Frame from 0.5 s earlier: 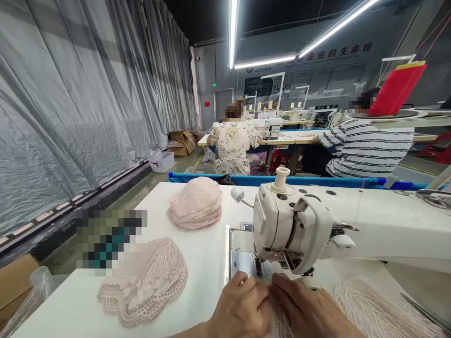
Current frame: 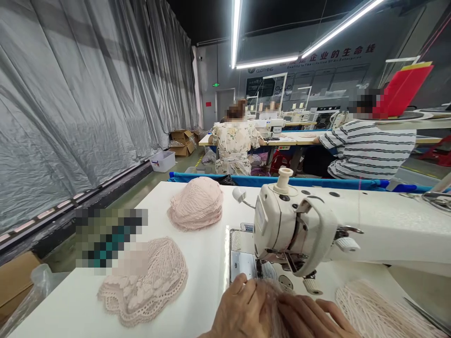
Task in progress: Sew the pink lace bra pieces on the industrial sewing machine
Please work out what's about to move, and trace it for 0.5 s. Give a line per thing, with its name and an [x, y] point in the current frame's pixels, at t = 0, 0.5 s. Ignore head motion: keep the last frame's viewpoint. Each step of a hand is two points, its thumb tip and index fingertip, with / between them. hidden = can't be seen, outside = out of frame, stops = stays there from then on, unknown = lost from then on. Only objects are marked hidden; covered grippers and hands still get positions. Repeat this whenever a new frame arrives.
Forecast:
pink lace bra cup with mesh lining: [273, 315] [259, 300]
left hand: [266, 302]/[268, 301] [246, 275]/[252, 258]

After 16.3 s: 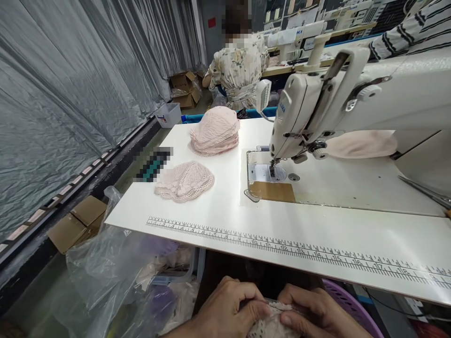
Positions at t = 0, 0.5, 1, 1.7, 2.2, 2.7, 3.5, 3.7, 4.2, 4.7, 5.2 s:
pink lace bra cup with mesh lining: [271, 322] [278, 321] [276, 325] [274, 334] outside outside outside outside outside outside outside
left hand: [271, 305]/[269, 321] [280, 323]/[271, 330] [280, 337]/[263, 330] outside/[268, 337] outside outside outside outside outside outside outside/[281, 337]

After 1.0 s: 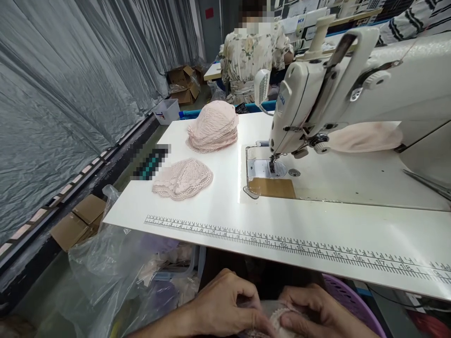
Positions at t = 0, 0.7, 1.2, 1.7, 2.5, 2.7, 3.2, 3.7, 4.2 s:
pink lace bra cup with mesh lining: [275, 321] [273, 330] outside outside [291, 336] [286, 335] outside [284, 337] [283, 334]
left hand: [279, 333]/[262, 326] outside/[267, 333] outside/[272, 337] outside outside outside/[274, 336] outside outside outside/[280, 333]
right hand: [275, 315]/[291, 337] [284, 333]/outside outside unknown

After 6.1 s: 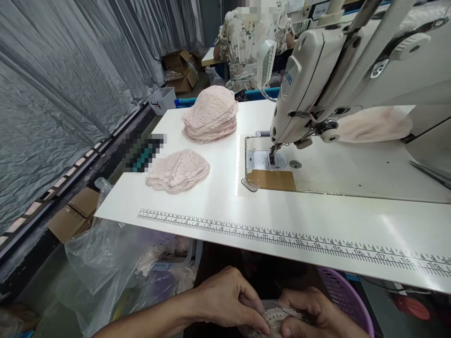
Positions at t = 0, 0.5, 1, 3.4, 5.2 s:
left hand: [275, 335]/[268, 326] outside/[266, 328] outside/[269, 329] [254, 334]/[260, 327] [276, 337]/[258, 329]

